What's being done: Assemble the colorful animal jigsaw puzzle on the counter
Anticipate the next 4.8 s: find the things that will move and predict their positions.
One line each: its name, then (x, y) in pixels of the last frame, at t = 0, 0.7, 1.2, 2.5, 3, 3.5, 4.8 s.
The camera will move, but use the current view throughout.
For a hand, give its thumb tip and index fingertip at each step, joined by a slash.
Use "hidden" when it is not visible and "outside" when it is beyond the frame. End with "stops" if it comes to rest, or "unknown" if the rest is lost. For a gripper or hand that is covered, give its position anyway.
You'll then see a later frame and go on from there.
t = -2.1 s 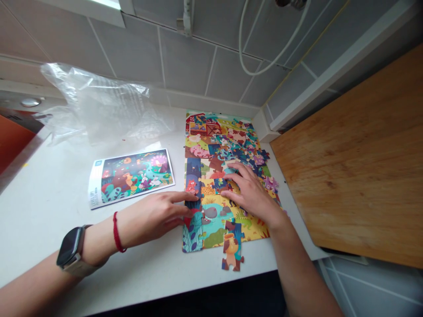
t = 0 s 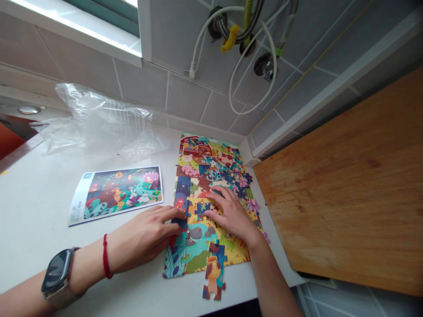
orange animal puzzle piece: (213, 280) (213, 280) (213, 280) (213, 280) (213, 279) (217, 287) (217, 295)
left hand: (172, 230)/(182, 235) (171, 230)/(181, 236) (170, 226)/(179, 235) (171, 219)/(175, 223) (201, 295)/(223, 270) (212, 300)/(220, 285) (206, 314)/(214, 306)
right hand: (206, 211)/(205, 197) (207, 207)/(205, 197) (214, 197)/(208, 193) (291, 242)/(286, 242) (291, 237)/(282, 231) (284, 233)/(274, 228) (224, 278)/(216, 270)

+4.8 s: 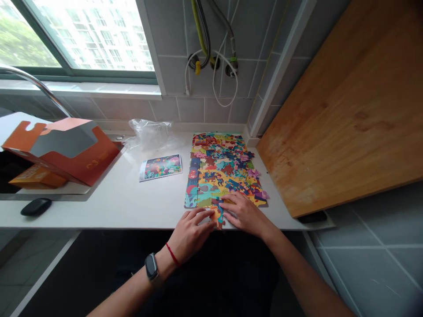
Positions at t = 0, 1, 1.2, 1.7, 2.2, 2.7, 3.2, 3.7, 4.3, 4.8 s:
orange animal puzzle piece: (217, 217) (216, 217) (215, 216) (213, 214) (205, 185) (203, 184) (202, 185) (202, 184) (216, 186) (214, 190)
blue and teal puzzle piece: (217, 203) (217, 193) (217, 192) (217, 193) (218, 185) hidden hidden hidden (218, 184) (218, 184)
left hand: (210, 226)/(217, 225) (211, 223)/(218, 222) (211, 221)/(215, 215) (210, 220)/(213, 208) (202, 192)/(205, 178) (189, 198)/(195, 181) (188, 197)/(194, 186) (191, 191)/(194, 189) stops
right hand: (224, 213)/(217, 207) (222, 199)/(216, 195) (222, 195)/(216, 192) (222, 194)/(217, 190) (222, 187)/(218, 184) (208, 189)/(204, 186) (205, 188)/(202, 188) (206, 189)/(201, 188) (222, 192)/(213, 181) (216, 200)/(215, 188)

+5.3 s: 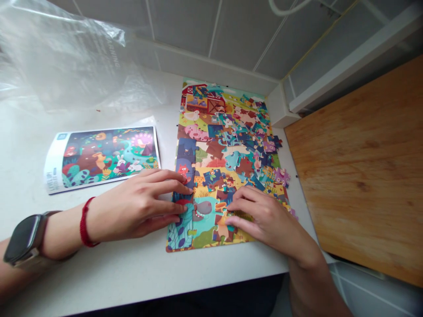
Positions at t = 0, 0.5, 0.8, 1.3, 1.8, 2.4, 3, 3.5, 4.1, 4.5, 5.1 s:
dark navy puzzle piece: (213, 179) (213, 179) (213, 179) (213, 179) (213, 179) (213, 179) (220, 172) (229, 170) (233, 173) (228, 177) (227, 175)
left hand: (177, 214)/(185, 212) (177, 214)/(186, 212) (177, 212)/(186, 212) (176, 212)/(186, 212) (177, 214)/(186, 213) (178, 214)/(187, 213) (188, 246)/(209, 232) (204, 279)/(224, 239) (202, 269)/(222, 238) (201, 266)/(223, 238) (202, 270)/(221, 237)
right hand: (227, 218)/(229, 217) (227, 211)/(232, 214) (226, 208)/(233, 212) (244, 177)/(246, 162) (247, 172)/(247, 165) (240, 177)/(235, 171) (213, 177)/(206, 170) (223, 173)/(220, 169) (226, 179)/(226, 171) (228, 172)/(224, 174) (229, 171)/(223, 171)

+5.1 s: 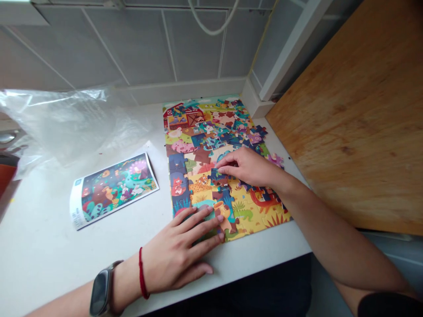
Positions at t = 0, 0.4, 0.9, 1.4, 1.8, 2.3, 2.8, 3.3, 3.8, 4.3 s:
dark navy puzzle piece: (219, 176) (218, 181) (218, 180) (218, 180) (217, 180) (218, 180) (228, 153) (255, 121) (251, 130) (251, 136)
right hand: (218, 171)/(213, 173) (216, 185)/(210, 176) (217, 189)/(207, 178) (219, 182)/(206, 180) (219, 183)/(204, 176) (219, 183)/(206, 176) (226, 154)/(221, 148) (255, 116)/(257, 112) (242, 128)/(246, 127) (242, 137)/(241, 137)

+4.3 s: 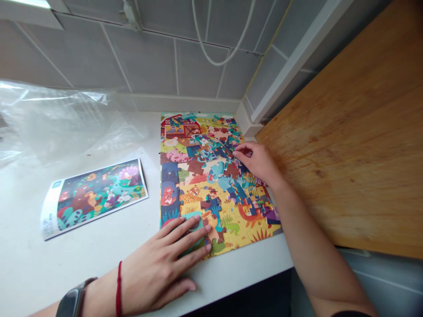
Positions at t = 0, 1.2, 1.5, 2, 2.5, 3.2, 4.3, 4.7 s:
brown puzzle piece: (196, 166) (196, 166) (196, 166) (196, 171) (207, 175) (203, 185) (203, 190) (199, 189)
right hand: (234, 153)/(233, 152) (228, 156)/(224, 151) (211, 166)/(207, 157) (202, 173)/(197, 164) (210, 171)/(201, 163) (206, 187)/(201, 176) (206, 188)/(200, 182) (202, 187)/(205, 185)

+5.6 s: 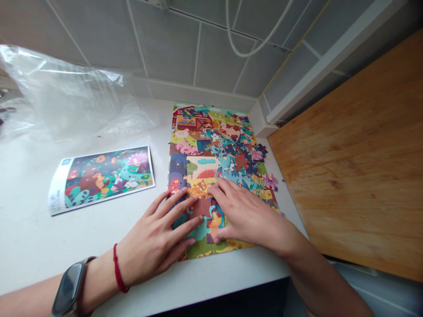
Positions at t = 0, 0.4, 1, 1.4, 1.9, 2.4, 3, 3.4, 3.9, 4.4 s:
orange animal puzzle piece: (215, 225) (221, 220) (225, 211) (224, 210) (222, 208) (219, 210) stops
blue and teal puzzle piece: (217, 204) (219, 201) (223, 194) (221, 193) (220, 193) stops
brown puzzle piece: (202, 208) (202, 208) (202, 213) (203, 221) (204, 221) (203, 218) (204, 218) (203, 217) (202, 218) (203, 227)
left hand: (187, 234)/(203, 219) (187, 233)/(202, 219) (189, 236)/(203, 225) (192, 231)/(199, 231) (194, 229)/(198, 221) (189, 227)/(203, 226) (189, 226)/(203, 225) (188, 228)/(202, 226) (188, 228)/(202, 227) (195, 242)/(205, 234)
right hand: (213, 236)/(208, 200) (218, 232)/(216, 200) (222, 219)/(219, 193) (222, 220)/(217, 192) (219, 221)/(214, 192) (217, 222)/(211, 194) stops

